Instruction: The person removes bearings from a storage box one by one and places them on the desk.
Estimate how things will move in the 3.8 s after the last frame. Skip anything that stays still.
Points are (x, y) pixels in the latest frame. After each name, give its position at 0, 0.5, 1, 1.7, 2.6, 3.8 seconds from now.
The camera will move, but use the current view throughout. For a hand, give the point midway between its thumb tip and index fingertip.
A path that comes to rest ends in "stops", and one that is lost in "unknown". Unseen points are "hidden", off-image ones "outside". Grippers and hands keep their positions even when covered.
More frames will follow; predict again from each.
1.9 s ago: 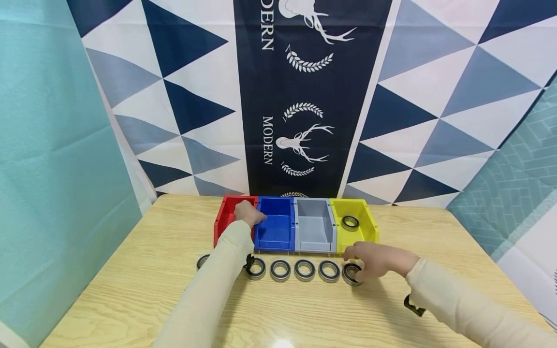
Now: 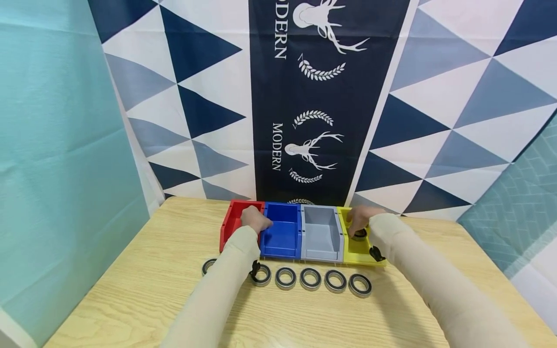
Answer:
black and silver ring bearing: (359, 233) (358, 237) (358, 240) (352, 230) (355, 232) (372, 264)
right hand: (358, 229) (360, 237) (358, 236) (356, 231) (360, 235) (376, 268)

